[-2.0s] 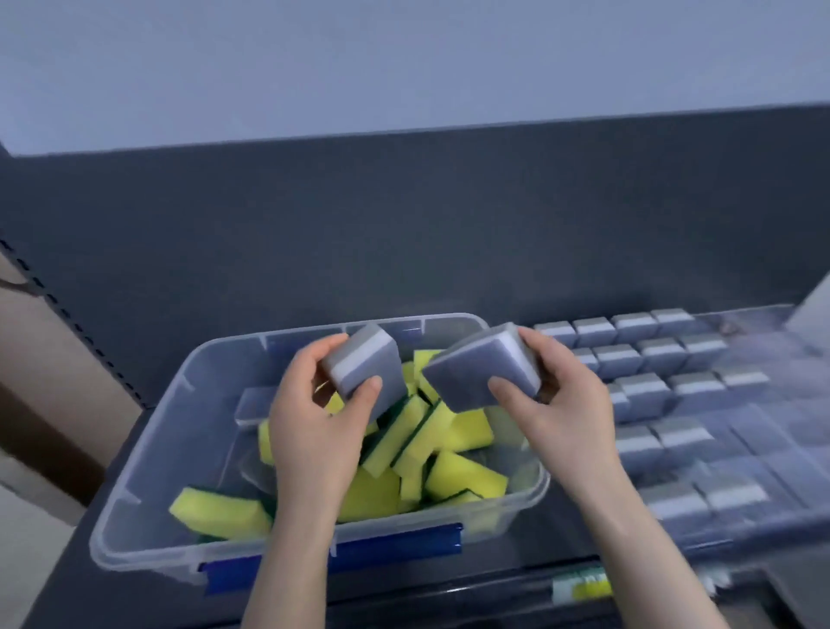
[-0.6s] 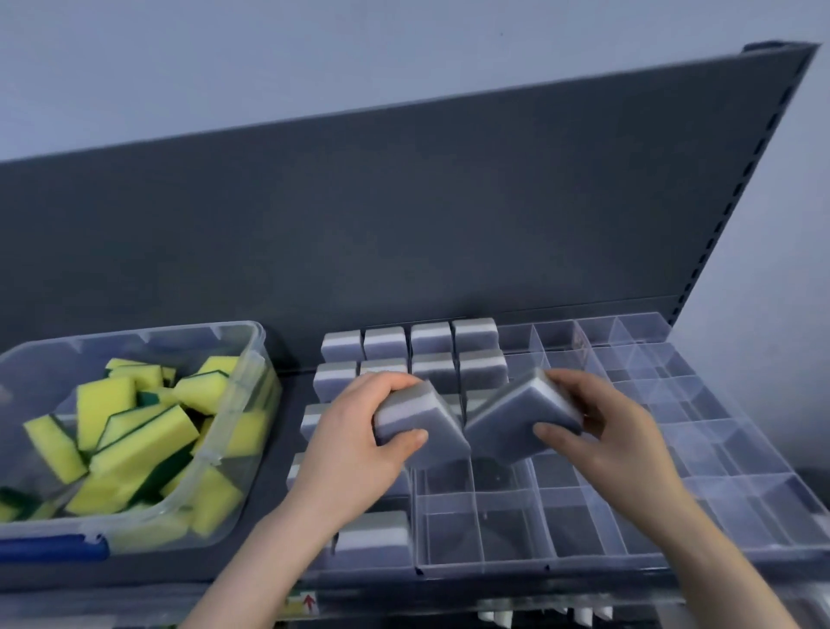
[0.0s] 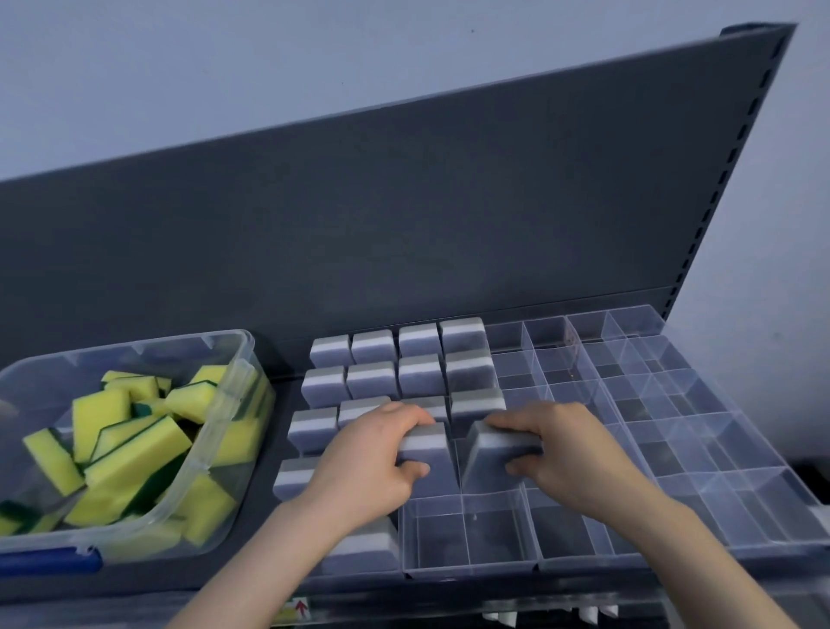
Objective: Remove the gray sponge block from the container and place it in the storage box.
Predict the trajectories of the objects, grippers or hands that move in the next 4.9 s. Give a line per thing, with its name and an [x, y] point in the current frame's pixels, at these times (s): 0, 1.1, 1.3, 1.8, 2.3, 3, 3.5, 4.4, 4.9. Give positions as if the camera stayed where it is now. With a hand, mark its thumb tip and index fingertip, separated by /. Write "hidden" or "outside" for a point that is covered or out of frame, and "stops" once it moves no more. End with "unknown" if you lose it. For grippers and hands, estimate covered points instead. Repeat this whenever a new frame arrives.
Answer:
gray sponge block: [499, 457] [479, 470] [485, 467] stops
gray sponge block: [92, 488] [92, 488] [92, 488] [92, 488] [92, 488] [92, 488] [78, 467] outside outside
gray sponge block: [65, 415] [65, 415] [65, 415] [65, 415] [65, 415] [65, 415] [65, 415] [65, 415] [51, 428]
left hand: [433, 457]/[441, 416] [433, 482]/[442, 428] [408, 455]/[411, 401] [174, 432]/[177, 386] outside [10, 448]/[37, 425] [27, 494]/[43, 467] outside outside
right hand: [511, 459]/[480, 413] [490, 476]/[458, 450] [473, 465]/[454, 417] [279, 437]/[276, 381] [79, 442]/[67, 401] outside [9, 447]/[3, 416] outside/[2, 384] [58, 412]/[32, 420]

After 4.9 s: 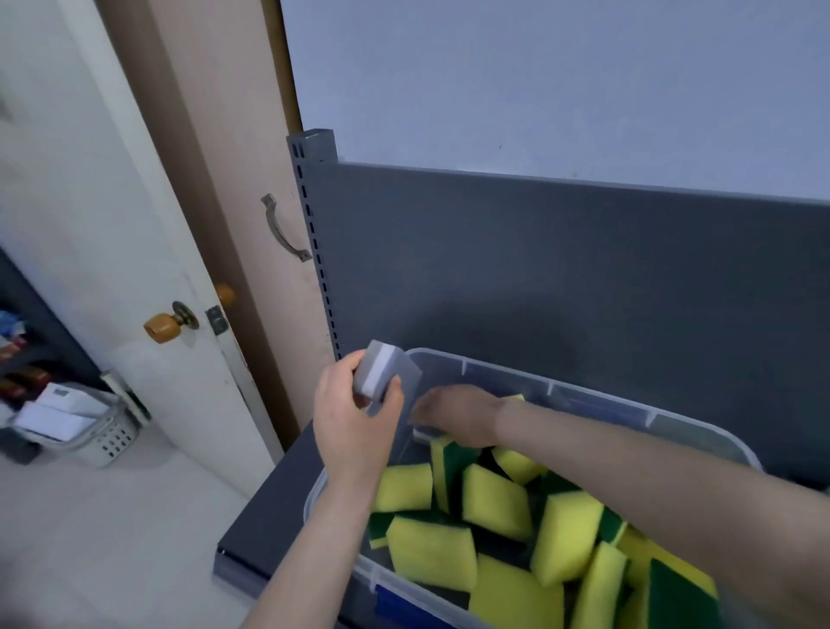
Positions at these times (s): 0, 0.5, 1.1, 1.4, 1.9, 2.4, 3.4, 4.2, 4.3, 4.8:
gray sponge block: [386, 375] [382, 375] [465, 396] [617, 450] outside outside outside outside outside outside
gray sponge block: [425, 432] [483, 434] [595, 439] [788, 536] outside outside outside outside outside outside
left hand: [390, 377]/[370, 353] [390, 379]/[370, 354] [468, 398]/[448, 367] [629, 468]/[611, 414] outside outside outside outside outside outside
right hand: [444, 421]/[409, 414] [472, 422]/[452, 423] [591, 440]/[614, 423] [793, 539]/outside outside unknown

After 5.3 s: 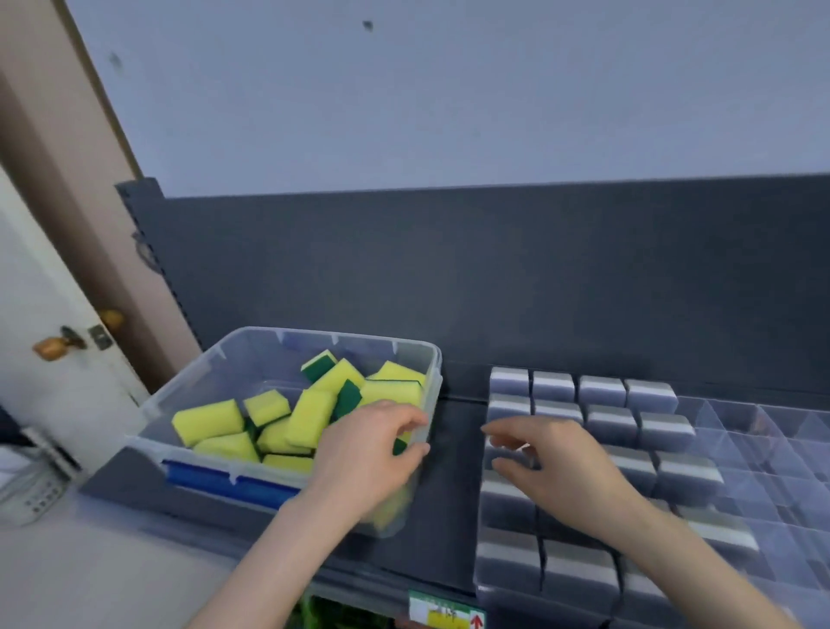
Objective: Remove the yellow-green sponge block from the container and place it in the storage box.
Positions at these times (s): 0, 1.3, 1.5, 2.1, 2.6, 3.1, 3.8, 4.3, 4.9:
yellow-green sponge block: [392, 393] [317, 348] [318, 349] [307, 344] [334, 335] [531, 381] [696, 400] [717, 374] [704, 401]
yellow-green sponge block: [346, 399] [346, 399] [346, 399] [323, 386] [371, 360] [639, 446] outside outside [771, 398]
left hand: [429, 439]/[430, 415] [285, 348]/[282, 329] [287, 350]/[285, 328] [281, 348]/[275, 328] [309, 338]/[303, 311] [515, 396]/[518, 356] [705, 412]/[715, 380] [731, 371]/[731, 346] [716, 390]/[716, 372]
right hand: [492, 456]/[475, 419] [360, 387]/[366, 381] [348, 401]/[370, 395] [340, 389]/[342, 374] [385, 365]/[388, 350] [668, 481]/[680, 433] outside outside [796, 396]/[767, 377]

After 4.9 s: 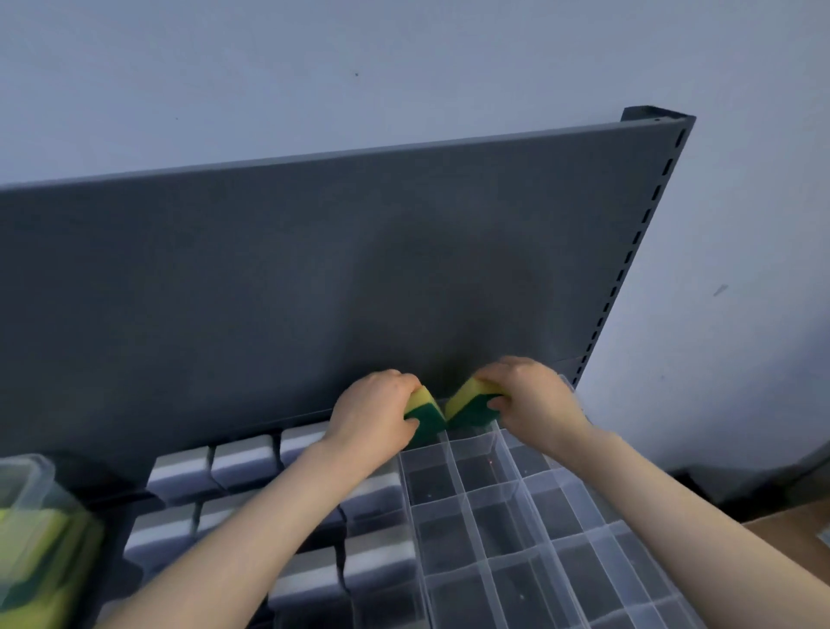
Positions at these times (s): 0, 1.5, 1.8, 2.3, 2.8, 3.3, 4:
yellow-green sponge block: [473, 403] hidden [479, 423] stops
left hand: [422, 413]/[424, 386] [360, 439]/[346, 397] [211, 549]/[195, 504] outside outside outside outside
right hand: [493, 396]/[470, 378] [422, 417]/[394, 383] [315, 472]/[281, 442] [88, 568]/[47, 538] outside outside outside

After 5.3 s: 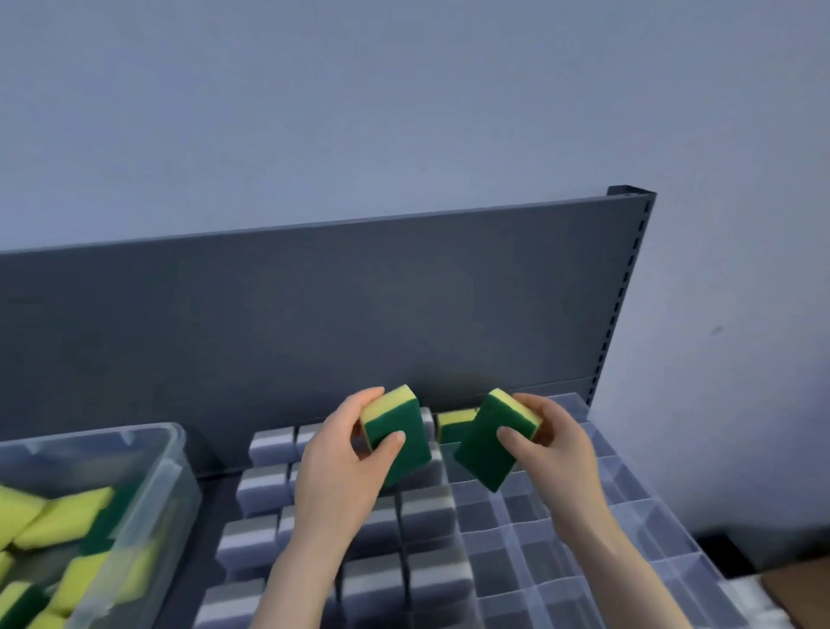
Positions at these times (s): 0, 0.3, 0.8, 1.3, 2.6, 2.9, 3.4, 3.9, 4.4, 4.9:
yellow-green sponge block: [397, 434] [480, 420] [489, 427] [474, 452] [470, 459] stops
yellow-green sponge block: [497, 438] [563, 427] [566, 425] [523, 443] [509, 456] stops
yellow-green sponge block: [94, 535] [94, 535] [94, 535] [94, 535] [94, 535] [94, 535] [94, 535] [94, 535] [107, 520] [139, 525]
left hand: [399, 436]/[386, 390] [479, 420]/[472, 383] [486, 431]/[484, 406] [472, 451]/[474, 422] [434, 443]/[426, 415] [319, 495]/[312, 464] outside outside [35, 568]/[30, 551] outside/[17, 536]
right hand: [504, 430]/[511, 397] [570, 421]/[564, 387] [573, 427]/[566, 401] [538, 442]/[520, 416] [490, 445]/[470, 413] [409, 484]/[391, 452] outside/[53, 602] outside [85, 510]/[93, 479] [127, 532]/[136, 497]

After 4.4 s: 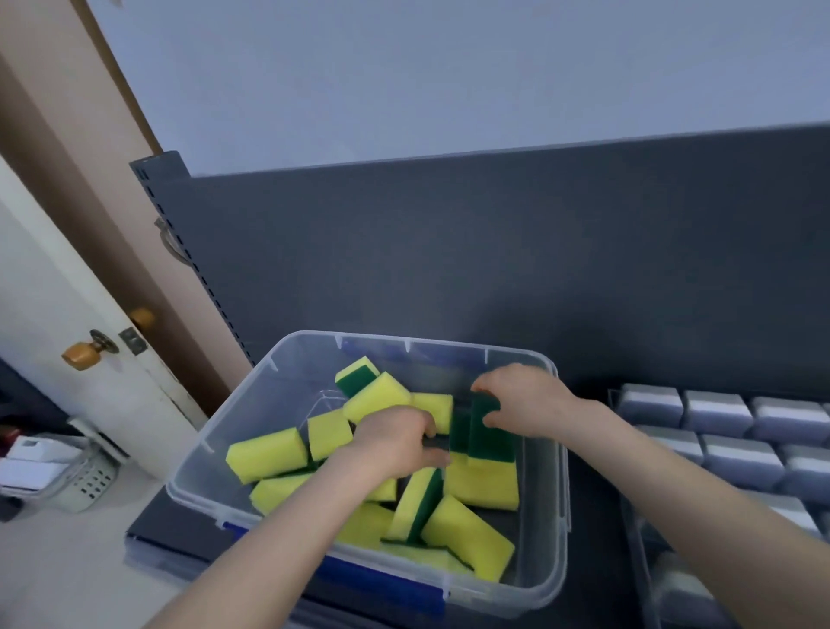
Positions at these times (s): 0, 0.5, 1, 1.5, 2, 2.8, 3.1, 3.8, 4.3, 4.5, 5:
yellow-green sponge block: [416, 503] [400, 488] [367, 393] [368, 373] [539, 482] hidden outside outside outside outside outside
yellow-green sponge block: [492, 429] [491, 438] [473, 451] [491, 433] outside hidden outside outside outside outside outside
left hand: [452, 455]/[431, 435] [415, 450]/[421, 420] [374, 385]/[385, 350] [388, 379]/[398, 346] [538, 467]/[561, 422] outside outside outside outside outside outside
right hand: [485, 416]/[476, 388] [496, 444]/[491, 412] [486, 442]/[473, 406] [488, 424]/[512, 390] outside unknown

